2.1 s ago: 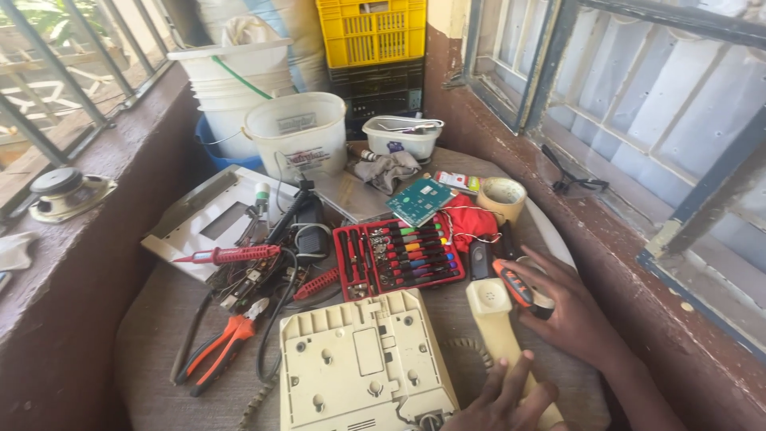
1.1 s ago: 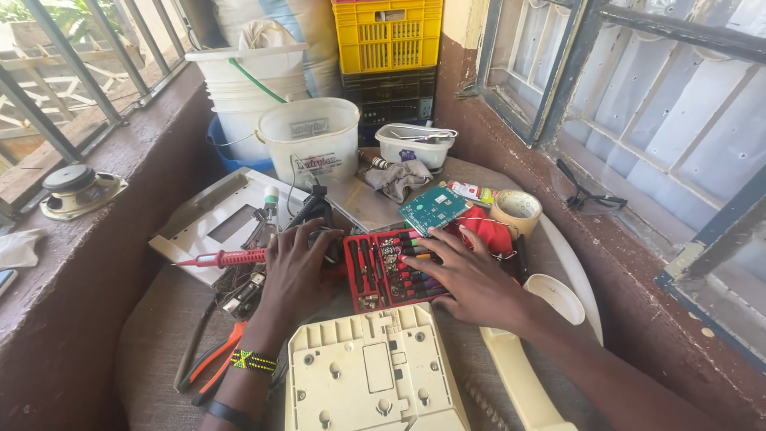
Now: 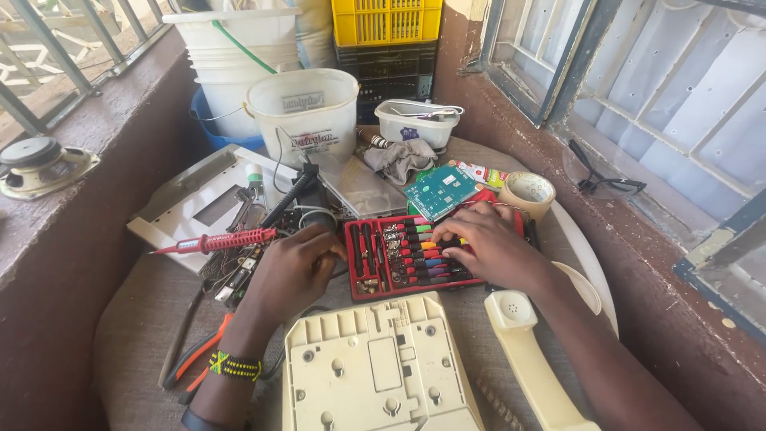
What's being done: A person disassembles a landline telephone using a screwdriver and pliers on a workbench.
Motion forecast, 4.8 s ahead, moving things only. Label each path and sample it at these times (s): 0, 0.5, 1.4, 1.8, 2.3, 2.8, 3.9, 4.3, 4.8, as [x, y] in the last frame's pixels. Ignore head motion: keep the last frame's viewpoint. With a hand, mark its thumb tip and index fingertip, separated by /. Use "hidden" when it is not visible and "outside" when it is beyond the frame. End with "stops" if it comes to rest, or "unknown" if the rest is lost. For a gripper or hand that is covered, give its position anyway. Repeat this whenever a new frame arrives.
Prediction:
red-capped precision screwdriver: [425, 262] [425, 262] [430, 265] [428, 276] [540, 292] outside outside outside [578, 328]
left hand: [332, 255]/[342, 257] [330, 256]/[335, 257] [325, 257]/[332, 260] [322, 257]/[331, 261] [313, 252]/[335, 262] [317, 254]/[335, 265] [316, 259]/[337, 266] [324, 260]/[345, 268] [322, 253]/[345, 265]
right hand: [446, 253]/[441, 243] [456, 252]/[454, 249] [444, 245]/[455, 250] [421, 289]/[420, 269] [517, 304]/[514, 273] outside outside outside [566, 346]/[596, 341]

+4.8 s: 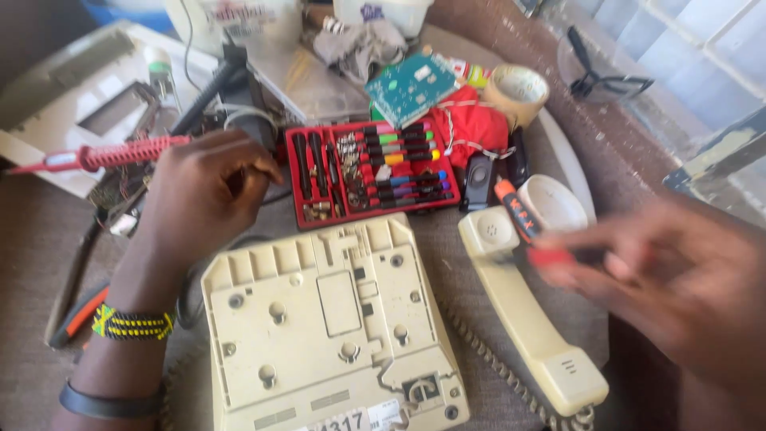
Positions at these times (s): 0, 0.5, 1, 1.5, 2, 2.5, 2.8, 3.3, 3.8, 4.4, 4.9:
red-capped precision screwdriver: [580, 255] [420, 153] [411, 169] [398, 168] stops
cream telephone base: [329, 329] [329, 329] [329, 329] [329, 329] [329, 329] [329, 329] [329, 329] [329, 329] [329, 329] [344, 267] [347, 262]
left hand: [248, 169]/[283, 185] [264, 173]/[273, 179] [262, 169]/[276, 174] [262, 169]/[275, 173] [260, 168]/[269, 171] [260, 168]/[270, 173] [252, 169]/[284, 185] [306, 268]/[281, 269] [309, 267]/[280, 271] [292, 260]/[283, 251] [305, 273]/[275, 279]
right hand: [560, 277]/[600, 270] [402, 155]/[394, 146] [412, 164]/[403, 151] [417, 153]/[402, 149] [393, 131]/[388, 132] [407, 134]/[399, 132] [413, 165]/[408, 163] [411, 176]/[412, 177] [424, 185]/[406, 184] [441, 179]/[434, 187] [429, 190]/[427, 188]

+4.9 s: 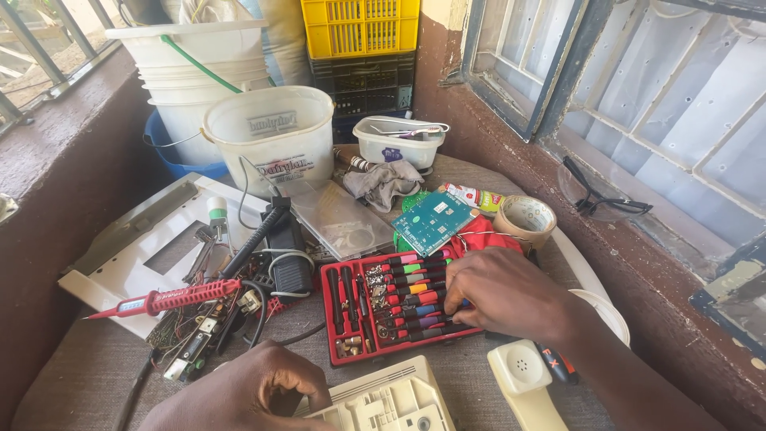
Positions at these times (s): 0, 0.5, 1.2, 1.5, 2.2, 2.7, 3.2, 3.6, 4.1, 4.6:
purple-capped precision screwdriver: [434, 318] [456, 298] outside outside outside outside outside outside outside outside
cream telephone base: [383, 407] outside outside outside stops
left hand: outside outside/[326, 414] [346, 421]/[367, 397] [347, 416]/[365, 396] [347, 418]/[370, 398] [347, 416]/[370, 395] [348, 416]/[371, 396] stops
right hand: [458, 319]/[456, 318] [480, 304]/[477, 302] outside outside outside outside outside outside outside outside

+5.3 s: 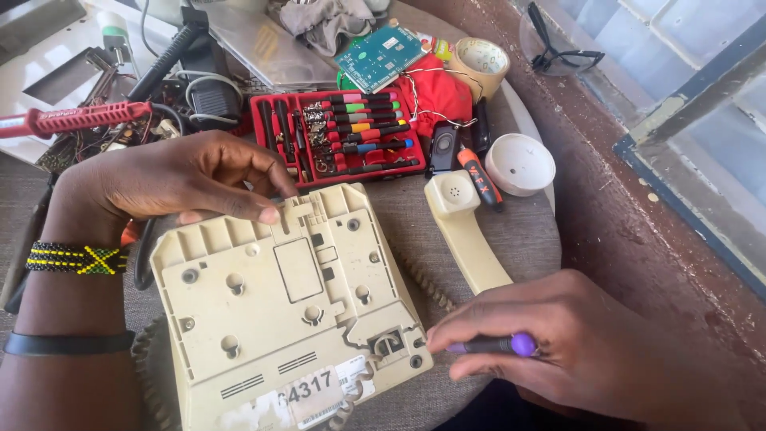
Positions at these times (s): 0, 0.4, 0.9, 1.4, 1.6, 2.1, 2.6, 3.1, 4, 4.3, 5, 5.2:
purple-capped precision screwdriver: [481, 345] [475, 360] [467, 340] [470, 328] [485, 341] [482, 359] [487, 354] [456, 329] [463, 343] [461, 346] [476, 357] [468, 348]
right hand: [453, 377]/[437, 353] [444, 379]/[436, 358] [428, 370]/[439, 339] [430, 361]/[435, 336] [466, 367]/[461, 341] [419, 354]/[457, 365] [438, 371]/[428, 344] [424, 361]/[419, 372] [447, 372]/[431, 368] [448, 358]/[413, 357] [425, 377]/[416, 357] [428, 373]/[412, 367]

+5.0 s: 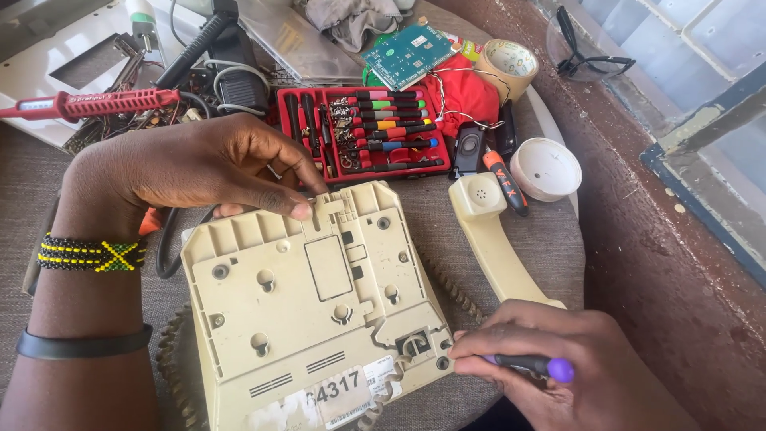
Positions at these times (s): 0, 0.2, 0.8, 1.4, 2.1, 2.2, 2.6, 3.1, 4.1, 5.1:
purple-capped precision screwdriver: [515, 360] [510, 351] [521, 337] [501, 356] [504, 330] [510, 341] [513, 343] [526, 345] [510, 354] [514, 346]
right hand: [460, 379]/[451, 358] [468, 375]/[450, 368] [455, 361]/[441, 332] [453, 372]/[440, 363] [457, 368]/[444, 358] [458, 373]/[444, 353] [455, 358]/[455, 336] [464, 355]/[462, 335] [453, 372]/[435, 357] [456, 361]/[463, 331]

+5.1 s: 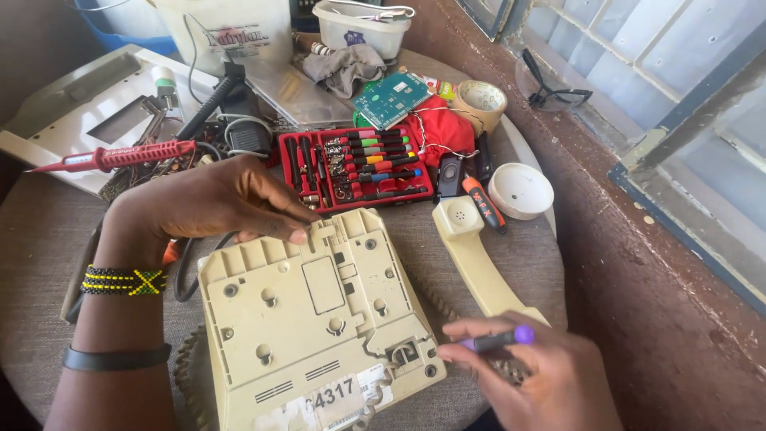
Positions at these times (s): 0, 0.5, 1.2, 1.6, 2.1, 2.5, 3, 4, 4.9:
purple-capped precision screwdriver: [491, 342] [472, 332] [436, 329] [473, 319] [502, 314] [484, 328] [479, 354] [471, 332] [486, 327]
cream telephone base: [317, 321] [320, 319] [321, 307] stops
cream telephone handset: [487, 275] [487, 275] [499, 278] [463, 273] stops
left hand: [302, 240]/[325, 234] [303, 239]/[324, 236] [338, 222]/[340, 235] [335, 221]/[338, 231] [331, 217]/[331, 232] [335, 221]/[329, 236] [336, 220]/[344, 226] [336, 220]/[350, 224] [334, 221]/[350, 223]
right hand: [441, 358]/[446, 332] [458, 347]/[441, 371] [415, 345]/[400, 329] [438, 358]/[432, 347] [462, 350]/[460, 323] [460, 343]/[457, 344] [464, 366]/[436, 354] [467, 326]/[430, 351] [457, 348]/[436, 335]

